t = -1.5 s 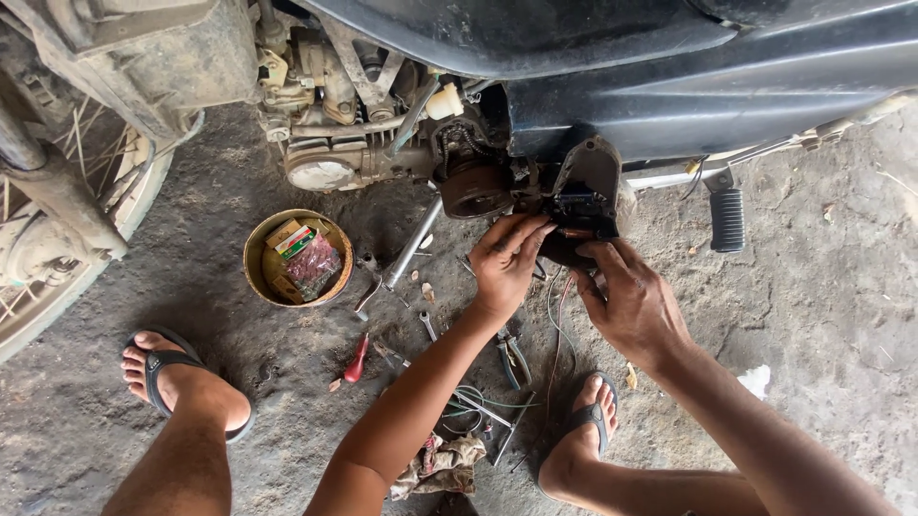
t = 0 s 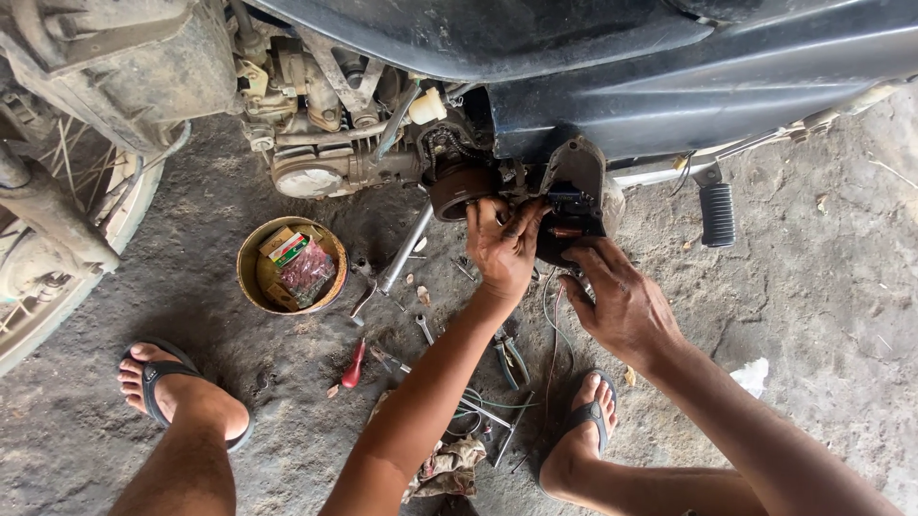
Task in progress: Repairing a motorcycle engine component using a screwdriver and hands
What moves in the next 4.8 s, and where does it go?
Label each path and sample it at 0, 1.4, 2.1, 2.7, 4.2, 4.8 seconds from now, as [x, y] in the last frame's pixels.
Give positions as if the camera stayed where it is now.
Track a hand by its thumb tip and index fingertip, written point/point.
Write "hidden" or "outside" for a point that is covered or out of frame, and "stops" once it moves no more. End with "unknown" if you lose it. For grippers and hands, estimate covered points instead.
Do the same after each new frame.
left hand: [541, 205]/[539, 206] [532, 214]/[536, 209] [534, 212]/[537, 213] [538, 205]/[533, 205] [577, 215]/[574, 203] [587, 217]/[583, 193]
right hand: [573, 276]/[569, 255] [539, 263]/[559, 200] [558, 266]/[559, 214] [561, 259]/[562, 209] [562, 275]/[576, 240] [565, 298]/[558, 267]

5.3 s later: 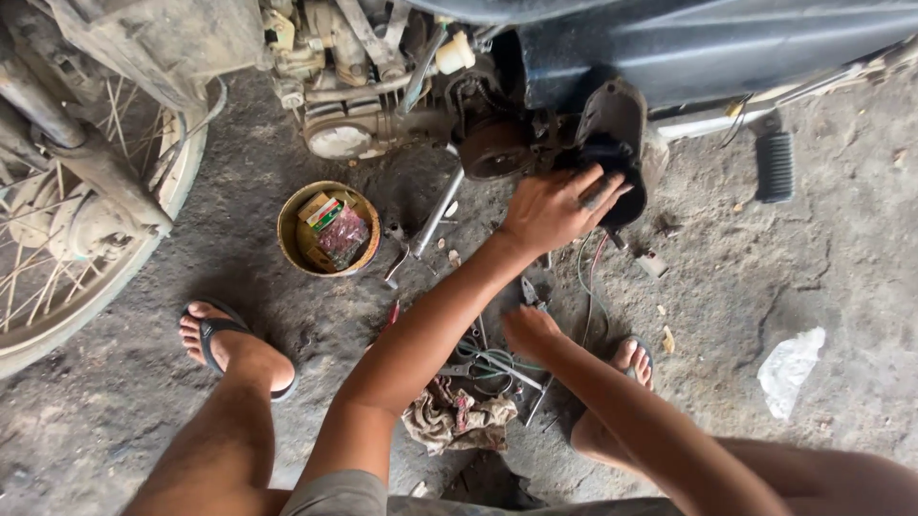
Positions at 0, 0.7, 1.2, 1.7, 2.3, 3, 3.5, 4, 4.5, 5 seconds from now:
dark metal engine side cover: [608, 155] [647, 143] [647, 143] [647, 143] [647, 143] [640, 148] [630, 149] [633, 147] [636, 147] [650, 144]
red-handled screwdriver: [394, 311] [403, 338] [503, 254] [693, 248] [635, 244] [617, 237] [618, 234] [619, 235] [632, 236] [643, 229]
left hand: [615, 194]/[613, 182] [417, 333]/[405, 316] [474, 272]/[467, 277] [568, 266]/[560, 224] [550, 262]/[541, 257] [565, 272]/[549, 267] [574, 269]/[557, 267] [573, 263]/[564, 273] [583, 267]/[572, 274] [592, 269]/[563, 269]
right hand: [515, 335]/[517, 337] [494, 271]/[496, 272] [589, 217]/[568, 222] [699, 205]/[684, 200] [623, 211]/[607, 213] [647, 184]/[653, 170] [645, 178]/[651, 168] [650, 179]/[656, 171] [646, 186]/[657, 181] [653, 180]/[637, 174]

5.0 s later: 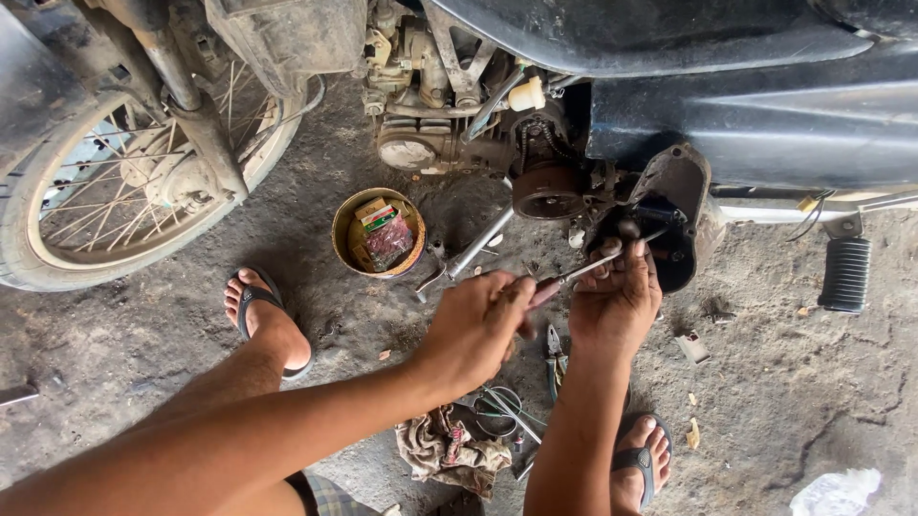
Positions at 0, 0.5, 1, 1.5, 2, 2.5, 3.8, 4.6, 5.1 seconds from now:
dark metal engine side cover: [658, 218] [664, 228] [682, 241] [670, 249] [657, 244] [663, 249] [664, 248] [652, 253] [647, 250]
red-handled screwdriver: [578, 271] [587, 287] [594, 283] [589, 273] stops
left hand: [544, 304]/[531, 304] [572, 326]/[557, 301] [574, 320]/[568, 298] [560, 318]/[561, 301] [560, 313]/[564, 284] [551, 309]/[560, 291] [552, 309]/[549, 295] [565, 309]/[551, 292] [572, 312]/[560, 294]

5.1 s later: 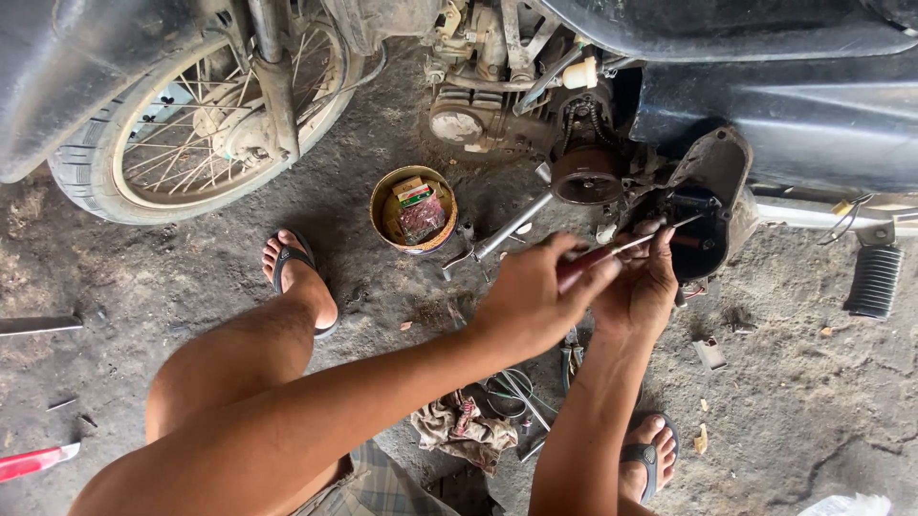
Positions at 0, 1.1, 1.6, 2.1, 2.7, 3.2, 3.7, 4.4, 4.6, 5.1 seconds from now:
left hand: [607, 276]/[594, 262] [588, 273]/[594, 252] [603, 266]/[604, 247] [602, 277]/[598, 255] [589, 277]/[598, 257] [594, 282]/[601, 257] [603, 281]/[615, 246] [620, 286]/[591, 262] [591, 279]/[596, 259] [589, 284]/[593, 260]
right hand: [674, 238]/[661, 228] [678, 232]/[665, 219] [682, 232]/[668, 222] [685, 233]/[672, 218] stops

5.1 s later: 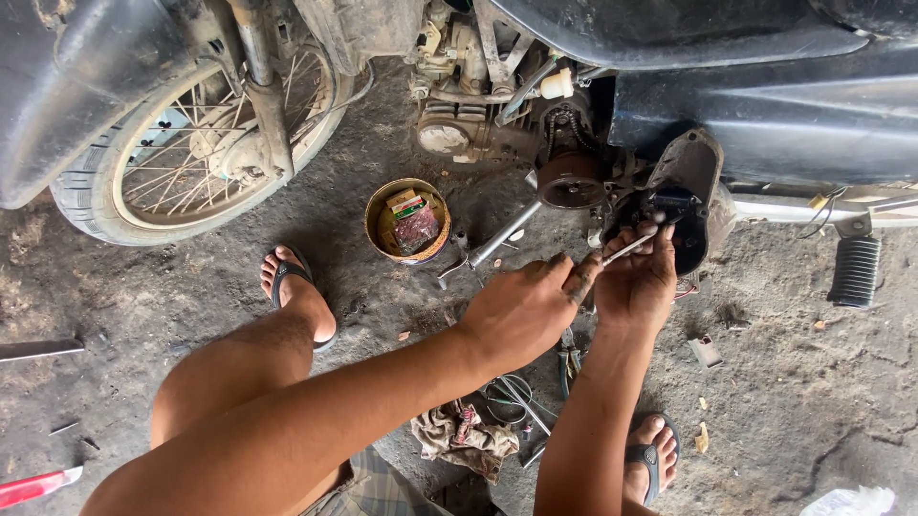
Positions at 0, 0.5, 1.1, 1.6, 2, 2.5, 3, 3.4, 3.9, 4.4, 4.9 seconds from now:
dark metal engine side cover: [673, 206] [674, 207] [675, 205] [677, 205] [683, 206] [693, 207] [691, 208] [688, 207] [668, 204] stops
red-handled screwdriver: [614, 257] [618, 260] [618, 260] [619, 264] [626, 262] [639, 252] [630, 251] [629, 254] [574, 248] stops
left hand: [578, 288]/[582, 264] [583, 291]/[591, 263] [585, 288]/[593, 260] [595, 293]/[595, 269] [596, 287]/[599, 267] [600, 297]/[601, 279] [600, 281]/[600, 265] [601, 284]/[597, 270] [545, 281]/[545, 259] [546, 278]/[546, 263] [547, 266]/[542, 264]
right hand: [671, 231]/[659, 219] [672, 234]/[671, 230] [674, 234]/[675, 228] [678, 234]/[673, 233] [685, 234]/[676, 239] [684, 229]/[679, 222] [680, 231]/[672, 220] [682, 232]/[675, 222] [616, 228]/[624, 218] [615, 228]/[636, 211] [619, 227]/[641, 212]

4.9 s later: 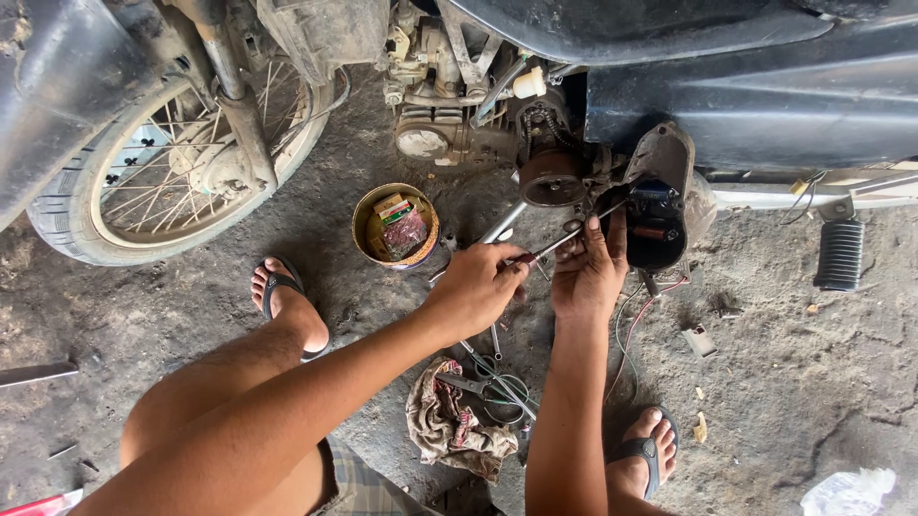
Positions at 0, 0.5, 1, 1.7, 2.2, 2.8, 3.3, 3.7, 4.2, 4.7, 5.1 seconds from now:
left hand: [523, 265]/[521, 263] [527, 266]/[525, 264] [532, 273]/[536, 255] [527, 259]/[529, 249] [526, 259]/[520, 250] [532, 251]/[527, 269] [526, 248]/[524, 257] [527, 244]/[522, 259] [521, 251]/[520, 250] [526, 260]/[525, 239] [516, 262]/[519, 245]
right hand: [599, 220]/[621, 204] [602, 218]/[621, 206] [609, 219]/[607, 220] [598, 216]/[586, 218] [600, 216]/[584, 220] [606, 216]/[588, 216] [596, 220]/[581, 220] stops

